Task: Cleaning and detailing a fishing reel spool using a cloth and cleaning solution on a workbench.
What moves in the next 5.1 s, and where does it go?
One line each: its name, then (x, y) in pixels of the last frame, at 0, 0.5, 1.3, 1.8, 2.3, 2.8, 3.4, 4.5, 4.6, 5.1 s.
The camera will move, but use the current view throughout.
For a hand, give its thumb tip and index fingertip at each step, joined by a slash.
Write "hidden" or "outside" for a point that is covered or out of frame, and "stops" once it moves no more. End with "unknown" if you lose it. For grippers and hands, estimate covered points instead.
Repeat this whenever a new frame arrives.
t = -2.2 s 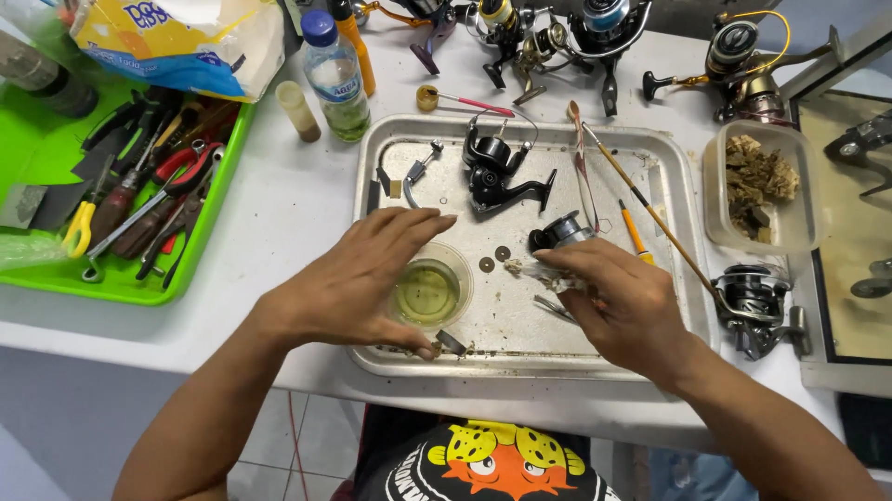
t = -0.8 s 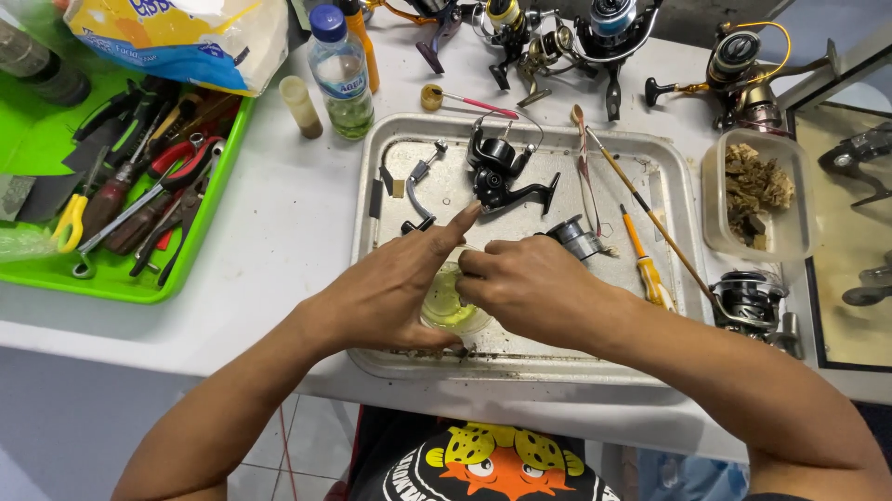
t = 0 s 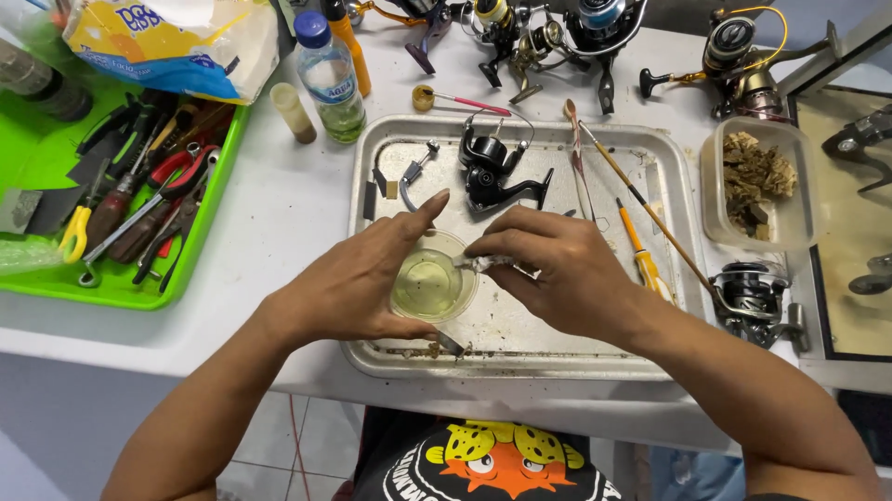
silver and black reel spool: hidden hidden (585, 241) (577, 249) (523, 272) (502, 281) (502, 284) (505, 290) (502, 289) (503, 296)
small dirty cloth: (484, 260) (531, 247) (623, 235) (618, 258) (581, 290) (558, 304) hidden (529, 302) (528, 321) (530, 318)
clear plastic cup of yellow solution: (431, 281) (447, 304) (462, 318) stops
left hand: (437, 337)/(447, 188) (446, 372)/(465, 222) (573, 261)/(569, 220) (586, 270)/(611, 211) (556, 300)/(569, 226) (538, 320)/(543, 232) (538, 325)/(547, 247) (536, 323)/(543, 254) (534, 324)/(539, 250) (534, 319)/(543, 264)
right hand: (484, 262)/(468, 253) (531, 254)/(522, 238) (614, 241)/(614, 224) (613, 262)/(610, 245) (570, 282)/(559, 270) (551, 288)/(536, 284) (554, 294)/(528, 295) (545, 319)/(520, 294) (553, 312)/(525, 291) (543, 327)/(513, 301)

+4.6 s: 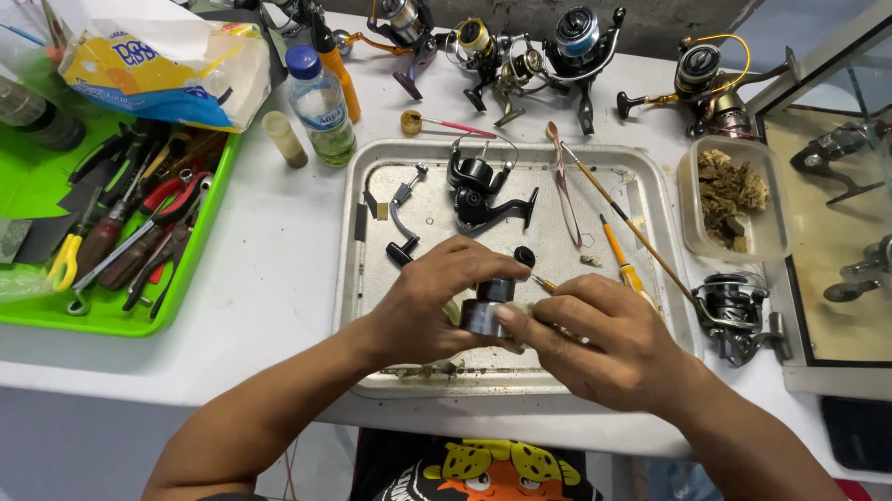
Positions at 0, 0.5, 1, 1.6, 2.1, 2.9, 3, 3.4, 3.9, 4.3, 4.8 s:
small dirty cloth: (513, 341) (515, 337) (530, 321) (515, 327) (508, 333) (515, 348) (511, 335) (513, 318) (510, 322) (510, 317) (508, 332)
left hand: (520, 342)/(522, 271) (520, 338)/(526, 285) (519, 345)/(522, 278) (484, 344)/(486, 257) (478, 332)/(487, 259) (495, 351)/(500, 276) (497, 354)/(499, 276) (499, 333)/(498, 275) (503, 329)/(509, 283) (501, 328)/(506, 278) (501, 329)/(499, 272)
right hand: (537, 331)/(509, 311) (527, 346)/(498, 322) (543, 344)/(509, 319) (531, 335)/(509, 319) (510, 351)/(495, 318) (490, 353)/(482, 317) (496, 353)/(489, 313) (507, 349)/(491, 311) (502, 369)/(483, 326) (508, 373)/(482, 330) (519, 364)/(495, 323)

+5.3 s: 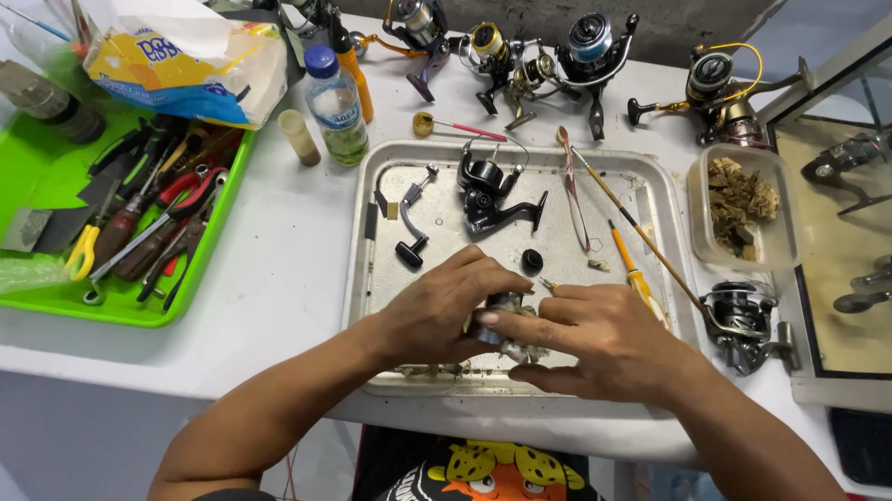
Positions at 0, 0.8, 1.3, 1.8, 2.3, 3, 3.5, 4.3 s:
silver and black reel spool: (492, 317) (486, 314) (486, 315) (477, 301) (470, 290) (476, 279) (483, 308) (487, 297)
small dirty cloth: (523, 341) (522, 329) (520, 330) (512, 327) (504, 308) (492, 320) (522, 335) (576, 301)
left hand: (521, 349)/(532, 281) (521, 337)/(522, 278) (510, 326)/(517, 282) (504, 339)/(495, 259) (459, 318)/(476, 241) (452, 291)/(476, 236) (489, 312)/(510, 259) (498, 336)/(499, 250)
right hand: (512, 366)/(489, 321) (526, 372)/(494, 336) (526, 366)/(499, 326) (523, 367)/(498, 319) (497, 355)/(498, 293) (476, 348)/(501, 295) (497, 353)/(491, 282) (572, 295)/(566, 267)

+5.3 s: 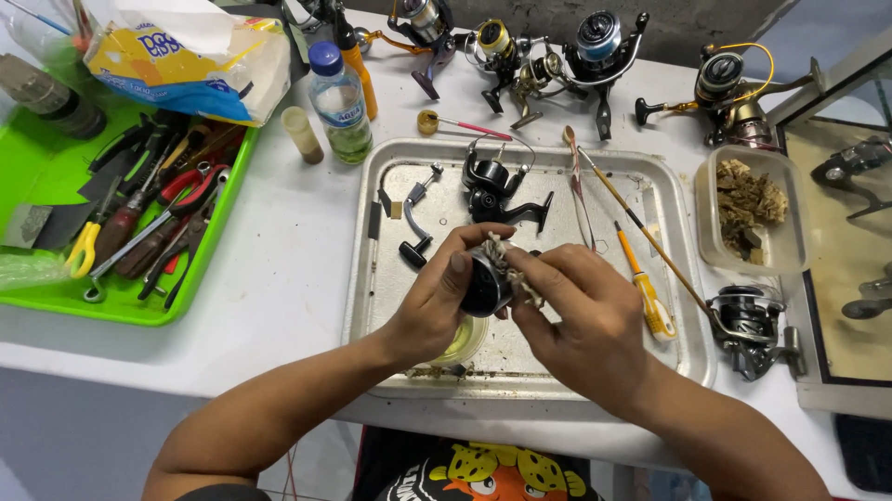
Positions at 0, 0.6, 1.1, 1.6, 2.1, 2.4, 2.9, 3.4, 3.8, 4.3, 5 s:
silver and black reel spool: (481, 283) (481, 312) (502, 302) (504, 321) (480, 293) (479, 291) (486, 293) (489, 296) (484, 289) stops
small dirty cloth: (510, 271) (481, 296) (506, 284) (473, 315) (480, 301) (497, 279) (499, 262) (481, 251) hidden hidden hidden
left hand: (456, 251)/(506, 230) (489, 315)/(474, 201) (503, 332)/(481, 197) (505, 339)/(481, 219) (513, 337)/(482, 251) (519, 337)/(472, 245) (519, 328)/(470, 256) (514, 324)/(473, 259) (520, 335)/(467, 252) (517, 325)/(489, 223) (505, 320)/(480, 238)
right hand: (526, 276)/(508, 251) (477, 351)/(478, 281) (479, 331)/(497, 265) (476, 344)/(471, 296) (466, 332)/(476, 275) (484, 333)/(495, 257) (473, 327)/(496, 256) (484, 332)/(492, 249) (525, 297)/(507, 261) (510, 296)/(487, 287) (514, 281)/(504, 265)

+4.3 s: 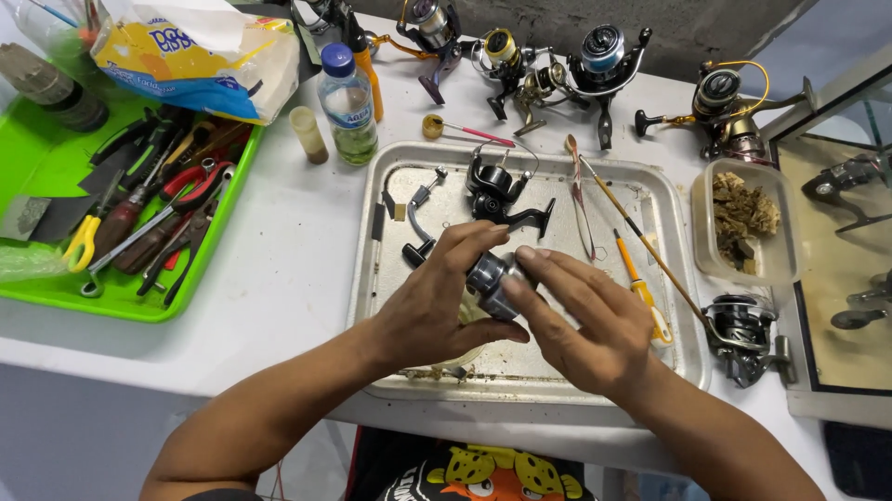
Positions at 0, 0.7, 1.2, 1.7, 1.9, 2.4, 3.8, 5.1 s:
silver and black reel spool: (493, 284) (497, 285) (411, 195) (332, 135) (202, 45) outside (535, 261) (524, 228)
white tissue sheet: hidden hidden (188, 15) (188, 15) (176, 2) outside (642, 222) (661, 273)
left hand: (524, 326)/(500, 226) (513, 321)/(493, 240) (434, 231)/(399, 154) (363, 155)/(321, 89) (218, 33)/outside outside (560, 312)/(559, 172) (509, 239)/(529, 192)
right hand: (519, 297)/(498, 288) (520, 284)/(511, 267) (625, 197)/(620, 184) (581, 216)/(581, 189) (590, 223)/(588, 196) (609, 222)/(608, 199) (569, 289)/(560, 267) (598, 271)/(584, 266)

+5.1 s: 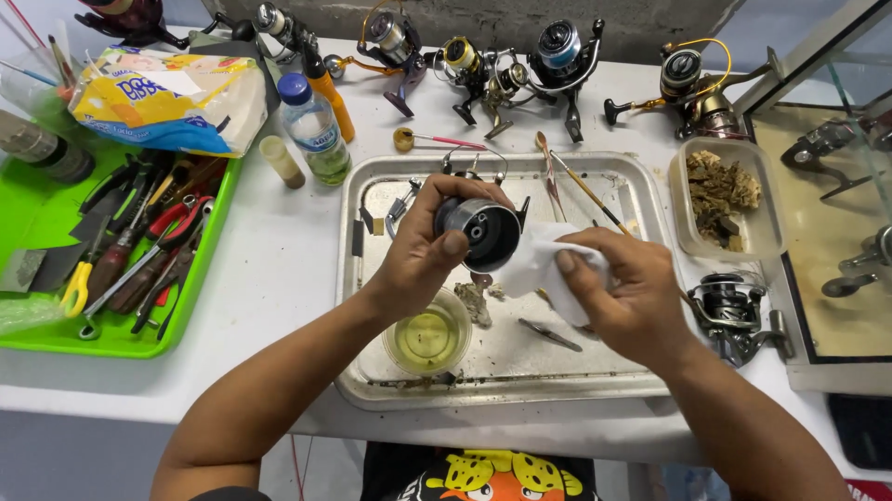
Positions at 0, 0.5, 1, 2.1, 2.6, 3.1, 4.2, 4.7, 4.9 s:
silver and black reel spool: (479, 232) (452, 239) (438, 245) (477, 305) (492, 287) (494, 287) (476, 280) stops
small dirty cloth: (475, 301) (475, 301) (474, 292) (549, 275) hidden hidden (529, 286) (522, 299) (518, 288)
white tissue sheet: (557, 269) (554, 306) (561, 328) stops
left hand: (460, 245)/(484, 196) (432, 234)/(463, 202) (436, 252)/(453, 211) (473, 258)/(504, 259) (492, 286)/(507, 252) (491, 288)/(505, 258) (474, 270)/(496, 256) (468, 267)/(490, 247) (466, 250)/(489, 258)
right hand: (564, 267)/(551, 263) (538, 315)/(546, 292) (498, 312)/(501, 303) (555, 277)/(562, 259) (525, 276)/(521, 283) (519, 301)/(514, 309) (530, 285)/(503, 279) (507, 297)/(489, 299) (523, 285)/(490, 283)

